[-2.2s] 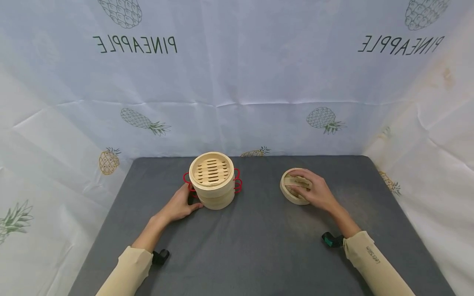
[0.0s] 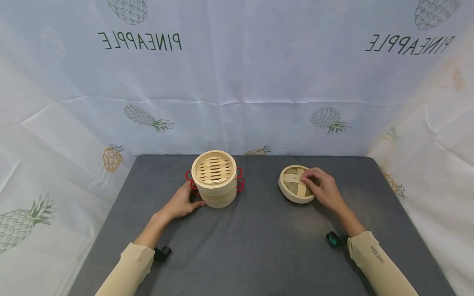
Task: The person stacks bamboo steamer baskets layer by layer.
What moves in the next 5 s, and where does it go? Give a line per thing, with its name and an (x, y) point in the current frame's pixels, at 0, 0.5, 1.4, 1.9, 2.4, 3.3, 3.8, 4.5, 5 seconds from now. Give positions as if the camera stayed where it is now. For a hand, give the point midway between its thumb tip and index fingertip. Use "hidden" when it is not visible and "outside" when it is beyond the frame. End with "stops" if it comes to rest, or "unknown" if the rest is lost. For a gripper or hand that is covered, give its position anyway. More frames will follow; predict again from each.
round woven bamboo steamer lid: (298, 183) (295, 179) (287, 171) (281, 169) (272, 166) (261, 160) (253, 156) (242, 154) (232, 155)
right hand: (303, 181) (301, 177) (296, 169) (288, 167) (280, 165) (269, 159) (260, 153) (248, 152) (237, 153)

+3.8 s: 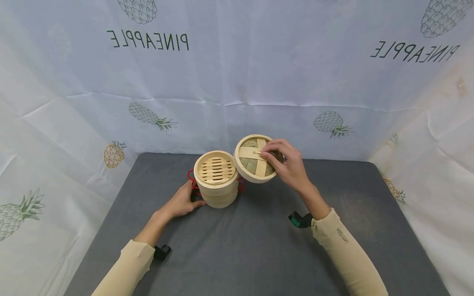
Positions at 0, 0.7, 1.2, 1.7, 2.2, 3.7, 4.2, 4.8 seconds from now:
round woven bamboo steamer lid: (256, 157) (246, 155) (236, 156) (230, 157) (225, 157) (214, 162) stops
right hand: (263, 155) (251, 153) (241, 154) (233, 154) (227, 154) (216, 160) stops

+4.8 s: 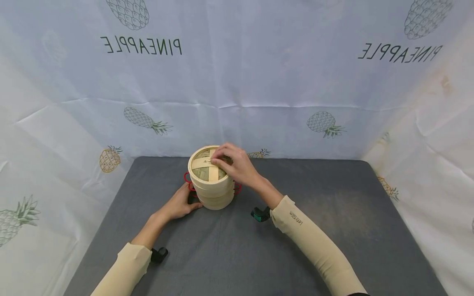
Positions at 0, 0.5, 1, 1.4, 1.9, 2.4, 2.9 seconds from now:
right hand: (210, 162) (210, 162) (210, 162) (210, 162) (211, 162) (212, 161) (224, 162)

